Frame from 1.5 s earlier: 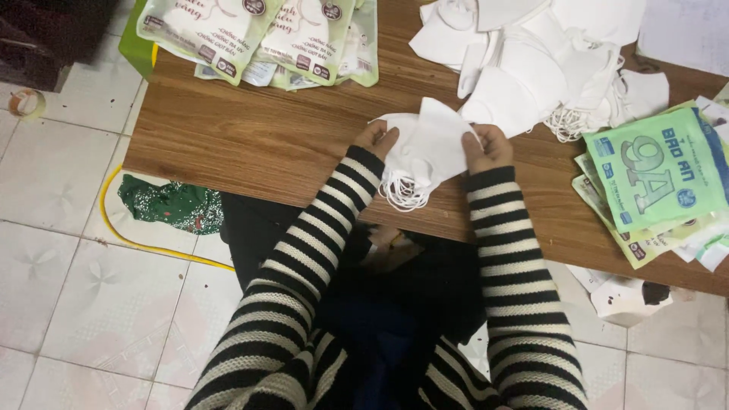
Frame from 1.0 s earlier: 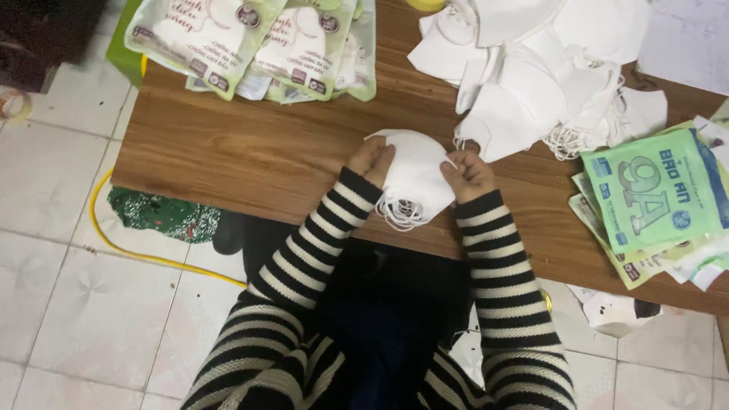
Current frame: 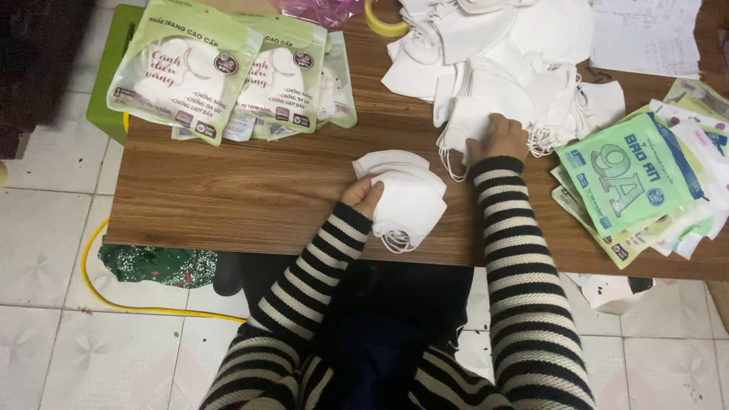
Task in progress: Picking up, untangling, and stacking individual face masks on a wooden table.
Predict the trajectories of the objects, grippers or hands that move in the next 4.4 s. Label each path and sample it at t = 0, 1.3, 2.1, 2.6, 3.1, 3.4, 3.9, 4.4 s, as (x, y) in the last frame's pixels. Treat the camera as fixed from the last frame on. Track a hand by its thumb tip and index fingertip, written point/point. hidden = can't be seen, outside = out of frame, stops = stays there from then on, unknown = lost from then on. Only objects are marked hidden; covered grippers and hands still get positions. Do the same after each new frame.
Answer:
stack of white face masks: (407, 208) (391, 225) (362, 208) (391, 203) (396, 205) (397, 206) (396, 219) (399, 213)
small bundle of white face masks: (393, 163) (393, 163) (409, 178) (471, 150) (467, 152) hidden hidden hidden
white face mask: (470, 126) (392, 222) hidden hidden hidden hidden hidden hidden
white face mask: hidden hidden hidden hidden (475, 146) (473, 157) (400, 216) hidden
left hand: (377, 183)/(386, 179) (373, 203)/(381, 202) (328, 192)/(333, 187) (367, 187)/(372, 183) (372, 185)/(380, 184) (372, 186)/(381, 186) stops
right hand: (469, 143)/(492, 119) (406, 202)/(412, 204) (408, 173)/(429, 146) (481, 153)/(505, 138) (485, 153)/(497, 147) (485, 152)/(503, 152) (412, 203)/(421, 192) (427, 180)/(436, 176)

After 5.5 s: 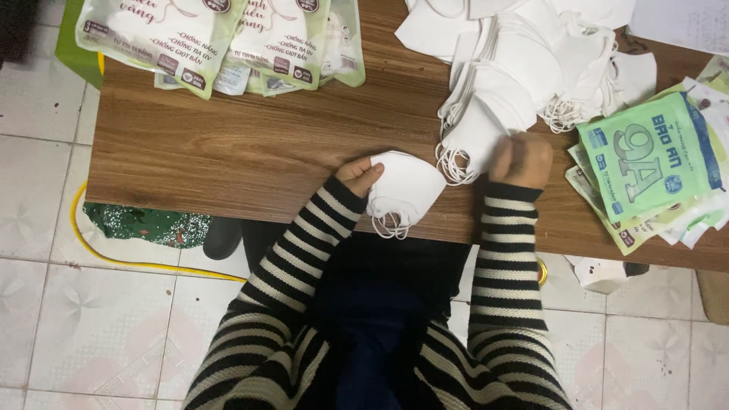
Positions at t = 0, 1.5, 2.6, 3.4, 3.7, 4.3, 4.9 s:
white face mask: hidden (489, 131) (409, 185) hidden hidden hidden hidden
white face mask: hidden hidden (491, 130) (488, 130) (487, 130) (483, 132) (425, 176)
right hand: (505, 134)/(511, 133) (481, 150)/(522, 125) (432, 170)/(440, 163) (480, 147)/(523, 122) (478, 145)/(523, 118) (503, 140)/(508, 139) (450, 158)/(450, 156)

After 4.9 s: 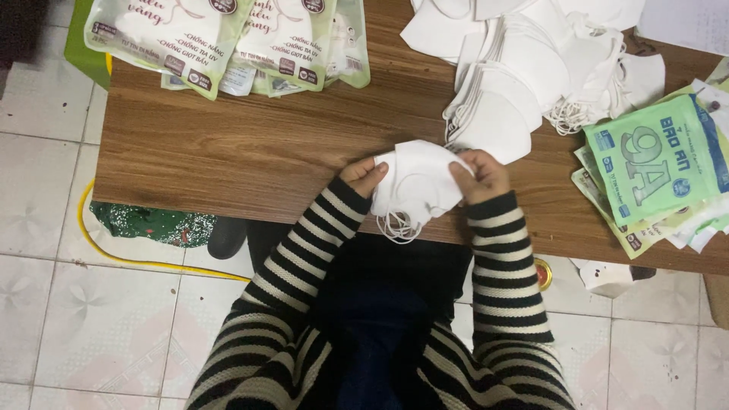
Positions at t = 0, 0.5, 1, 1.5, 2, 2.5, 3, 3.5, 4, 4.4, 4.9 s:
white face mask: (428, 177) (414, 185) hidden hidden hidden hidden hidden hidden hidden hidden hidden
white face mask: (497, 130) (497, 130) (497, 130) (492, 127) (485, 134) (444, 178) (408, 187) hidden hidden hidden hidden
white face mask: hidden hidden hidden hidden hidden (491, 128) (491, 128) (489, 130) (485, 135) (481, 148) (415, 180)
right hand: (454, 158)/(454, 156) (438, 173)/(441, 169) (431, 172)/(435, 167) (488, 142)/(524, 121) (498, 143)/(520, 130) (463, 163)/(469, 158) (424, 175)/(432, 166) (480, 149)/(529, 124) (492, 150)/(524, 134) (517, 147)/(521, 145) (443, 169)/(448, 163)

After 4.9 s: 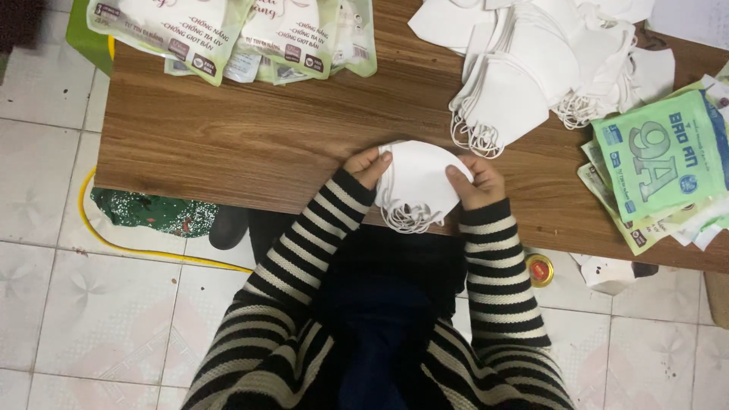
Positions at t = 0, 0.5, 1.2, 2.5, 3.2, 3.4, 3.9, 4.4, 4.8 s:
white face mask: (509, 108) (509, 108) (502, 100) (416, 181) hidden hidden hidden hidden hidden
white face mask: hidden hidden hidden (509, 104) (506, 96) (507, 98) (504, 131) (431, 178) (425, 180)
right hand: (450, 165)/(455, 160) (471, 143)/(487, 137) (495, 126)/(532, 102) (419, 201)/(422, 192) (493, 123)/(540, 92) (494, 125)/(547, 90) (528, 130)/(535, 127) (453, 170)/(456, 169) (448, 165)/(456, 161)

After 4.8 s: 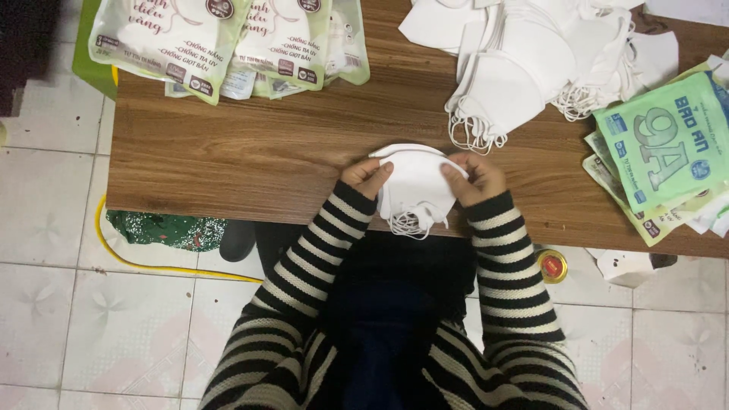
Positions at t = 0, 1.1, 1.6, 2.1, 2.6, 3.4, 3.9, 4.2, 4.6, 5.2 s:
white face mask: (502, 96) (488, 96) (474, 128) (411, 185) hidden hidden hidden hidden hidden hidden
white face mask: hidden hidden hidden (498, 96) (498, 96) (493, 98) (464, 149) (427, 179) hidden hidden
white face mask: hidden hidden hidden hidden hidden hidden (504, 91) (504, 91) (504, 91) (489, 92)
left hand: (390, 164)/(394, 164) (389, 163)/(394, 163) (387, 161)/(392, 161) (374, 155)/(388, 160) (388, 165)/(392, 164) (389, 164)/(391, 163) (386, 160)/(391, 159) (382, 155)/(391, 159) (390, 161)/(392, 160) (389, 162)/(392, 161)
right hand: (445, 164)/(453, 160) (502, 114)/(511, 110) (499, 139)/(501, 137) (438, 192)/(442, 184) (463, 134)/(480, 120) (498, 125)/(531, 92) (493, 138)/(500, 132) (454, 164)/(457, 160) (470, 133)/(479, 128) (489, 115)/(519, 92)

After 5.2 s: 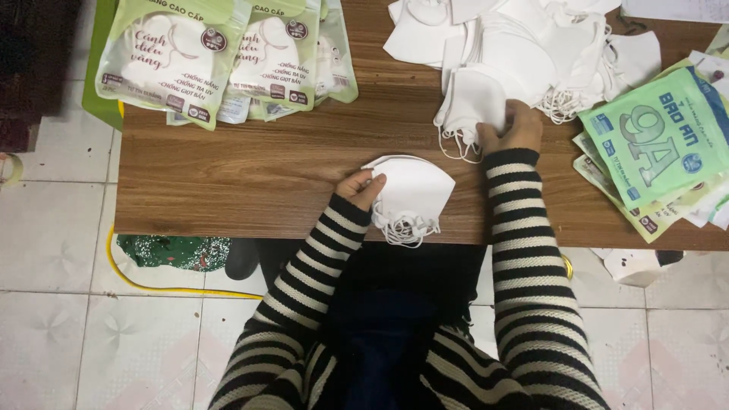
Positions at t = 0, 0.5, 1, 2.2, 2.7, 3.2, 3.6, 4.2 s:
white face mask: (475, 106) (469, 110) (470, 112) (410, 198) hidden hidden hidden hidden
left hand: (383, 176)/(386, 175) (384, 176)/(386, 174) (385, 176)/(387, 174) (374, 177)/(370, 174) (374, 173)/(372, 169) (374, 179)/(373, 175) (388, 181)/(387, 174) (389, 183)/(385, 166)
right hand: (480, 127)/(507, 104) (487, 128)/(506, 109) (489, 127)/(505, 112) (434, 192)/(436, 183) (450, 197)/(454, 187) (482, 205)/(485, 197) (489, 126)/(509, 109) (506, 101)/(514, 94)

